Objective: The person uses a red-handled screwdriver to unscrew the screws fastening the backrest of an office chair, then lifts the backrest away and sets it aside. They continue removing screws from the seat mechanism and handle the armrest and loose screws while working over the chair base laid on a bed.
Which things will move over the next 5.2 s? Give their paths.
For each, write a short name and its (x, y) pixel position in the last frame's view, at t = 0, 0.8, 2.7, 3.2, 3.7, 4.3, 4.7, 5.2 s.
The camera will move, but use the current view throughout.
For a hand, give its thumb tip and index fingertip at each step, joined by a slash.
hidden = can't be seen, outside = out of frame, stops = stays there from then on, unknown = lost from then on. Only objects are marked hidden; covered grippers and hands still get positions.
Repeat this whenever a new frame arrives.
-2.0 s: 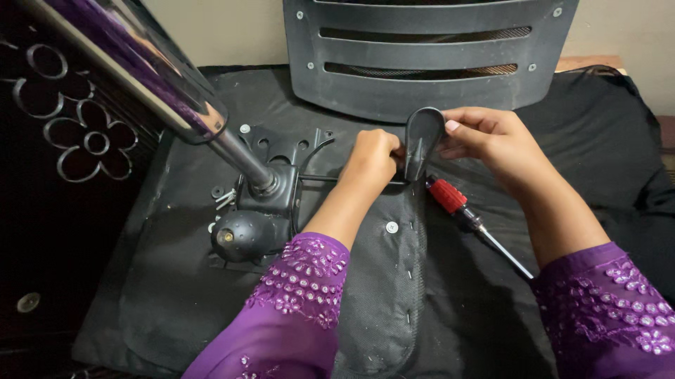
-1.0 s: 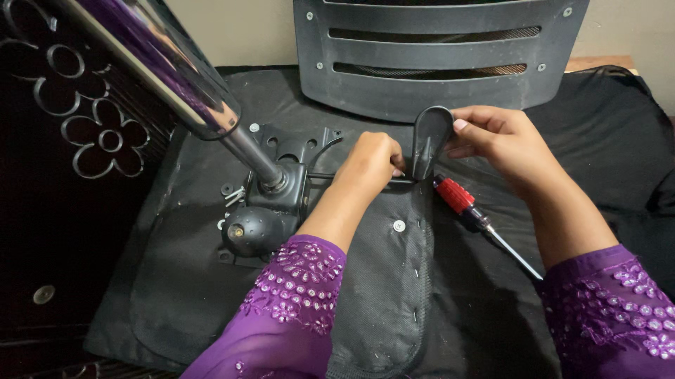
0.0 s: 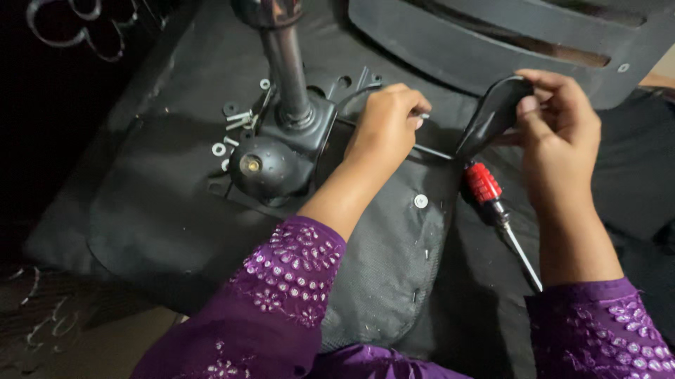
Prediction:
grey slotted chair backrest: (512, 37) (512, 37) (569, 32) (541, 31) (541, 28) (560, 23) (568, 22) (568, 22)
right hand: (523, 98)/(521, 76) (508, 103)/(501, 84) (561, 16)/(545, 13) (534, 26)/(507, 34) (544, 17)/(516, 26) (559, 27)/(535, 24) (540, 57)/(524, 59) (528, 84)/(510, 83)

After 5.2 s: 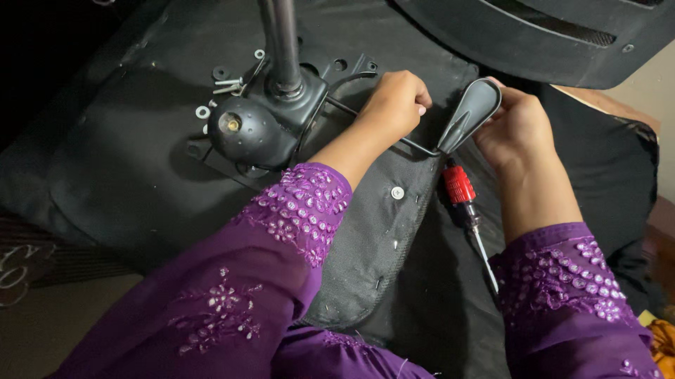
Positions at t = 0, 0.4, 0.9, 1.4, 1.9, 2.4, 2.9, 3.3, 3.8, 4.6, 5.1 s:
grey slotted chair backrest: (538, 34) (538, 34) (540, 20) (541, 12) outside outside outside outside (394, 9) (396, 12) (405, 8)
silver screw: hidden (423, 111) (427, 83) (464, 24) outside outside (385, 1) (397, 16) (403, 34) (401, 18) (404, 28)
left hand: (424, 106)/(426, 103) (421, 100)/(424, 95) (417, 76)/(428, 75) (464, 23)/(442, 9) outside outside outside (390, 12)/outside (396, 35)/outside (399, 17)/outside (397, 34)/outside
right hand: (496, 85)/(481, 83) (495, 88)/(476, 85) (643, 15)/(616, 35) (629, 5)/outside outside (491, 4)/(494, 17) outside outside/(472, 15) (449, 31)/(459, 40) (438, 37)/(448, 17) (464, 28)/(470, 18)

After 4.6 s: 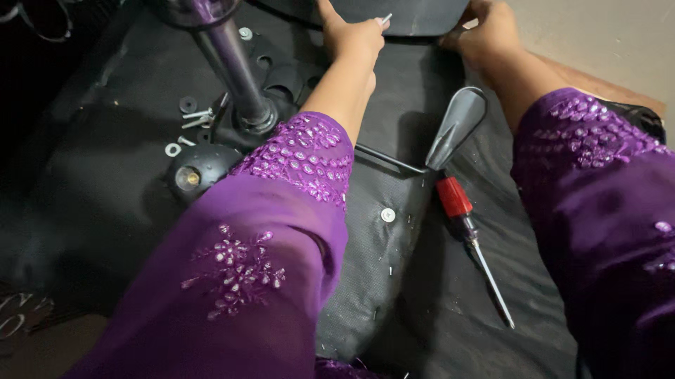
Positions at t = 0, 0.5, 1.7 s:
grey slotted chair backrest: (380, 13) (389, 7) outside
left hand: (384, 19)/outside (383, 37)/outside (436, 84)/(434, 40)
right hand: (431, 36)/(440, 11) (460, 23)/(466, 10) (470, 37)/(477, 20)

